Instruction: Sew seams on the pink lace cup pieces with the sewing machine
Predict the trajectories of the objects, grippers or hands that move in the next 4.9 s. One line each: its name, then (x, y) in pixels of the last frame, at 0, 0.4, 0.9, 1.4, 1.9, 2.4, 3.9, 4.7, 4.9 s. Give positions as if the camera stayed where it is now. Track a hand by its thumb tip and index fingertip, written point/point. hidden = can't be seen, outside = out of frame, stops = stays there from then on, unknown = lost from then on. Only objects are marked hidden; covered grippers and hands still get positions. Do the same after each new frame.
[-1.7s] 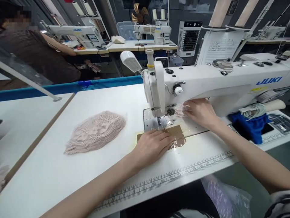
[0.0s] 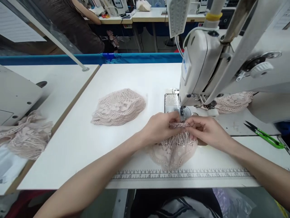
pink lace cup piece: (176, 147) (180, 146) (179, 147) (181, 148) (179, 157) (186, 147) (186, 138) (185, 131) (183, 124)
left hand: (185, 130)/(177, 126) (180, 127)/(178, 129) (179, 130)/(179, 131) (176, 131)/(192, 119) (187, 139)/(187, 141) (180, 135)/(187, 129) (184, 129)/(185, 120) (183, 158)/(180, 144) (175, 138)/(178, 141)
right hand: (186, 129)/(185, 131) (195, 130)/(191, 129) (195, 131)/(189, 132) (197, 142)/(189, 146) (193, 136)/(191, 137) (185, 120)/(183, 122) (190, 121)/(187, 115) (197, 141)/(195, 140) (198, 131)/(200, 138)

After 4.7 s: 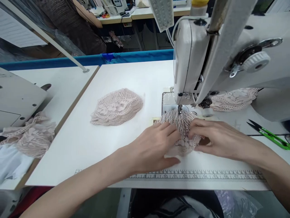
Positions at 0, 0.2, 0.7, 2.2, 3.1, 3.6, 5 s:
pink lace cup piece: (182, 130) (180, 124) (184, 118) (180, 123) (180, 115) (179, 116) (178, 114)
left hand: (179, 158)/(177, 144) (172, 138)/(175, 141) (179, 125)/(182, 117) (177, 135)/(184, 127) (175, 123)/(183, 116) (179, 117)/(183, 122) (175, 123)/(183, 118)
right hand: (195, 141)/(192, 140) (196, 131)/(198, 138) (200, 116)/(192, 115) (193, 128)/(186, 131) (192, 118)/(186, 119) (187, 118)/(184, 117) (187, 120)/(183, 119)

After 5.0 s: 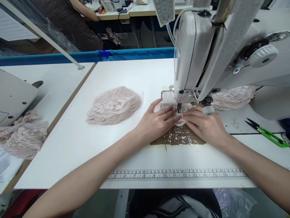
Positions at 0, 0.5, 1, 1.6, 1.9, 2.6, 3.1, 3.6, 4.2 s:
pink lace cup piece: (177, 113) (173, 109) (172, 108) (172, 105) (170, 101) (169, 99) (168, 97) (168, 96) (177, 131)
left hand: (175, 122)/(182, 116) (175, 130)/(182, 122) (176, 128)/(181, 120) (176, 125)/(180, 115) (177, 125)/(179, 115) (176, 125)/(180, 113) (176, 126)/(179, 112) (174, 122)/(174, 109) (171, 121)/(176, 117)
right hand: (186, 119)/(182, 118) (186, 123)/(183, 120) (186, 123)/(183, 115) (184, 120)/(183, 111) (185, 119)/(183, 110) (185, 119)/(183, 108) (185, 119)/(183, 111) (184, 119)/(183, 110) (193, 123)/(183, 124)

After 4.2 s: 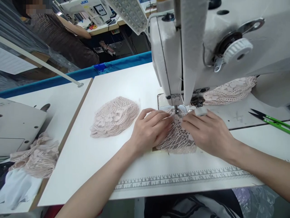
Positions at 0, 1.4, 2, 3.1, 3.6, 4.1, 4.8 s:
pink lace cup piece: (177, 134) (184, 134) (184, 125) (181, 127) (182, 125) (178, 121) (176, 113)
left hand: (169, 124)/(174, 120) (178, 130)/(181, 118) (175, 134)/(177, 131) (171, 130)/(177, 121) (172, 131)/(179, 123) (172, 131)/(179, 123) (172, 128)/(178, 121)
right hand: (192, 124)/(183, 125) (185, 121)/(186, 112) (182, 148)/(181, 125) (196, 125)/(182, 128) (196, 124)/(181, 124) (188, 126)/(180, 126) (187, 123)/(179, 122)

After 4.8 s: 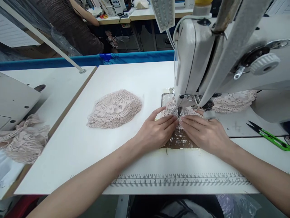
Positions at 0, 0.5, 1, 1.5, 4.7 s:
pink lace cup piece: (179, 114) (179, 113) (174, 108) (175, 107) hidden
right hand: (189, 125)/(181, 123) (189, 129)/(182, 124) (191, 124)/(183, 119) (192, 123)/(182, 117) unknown

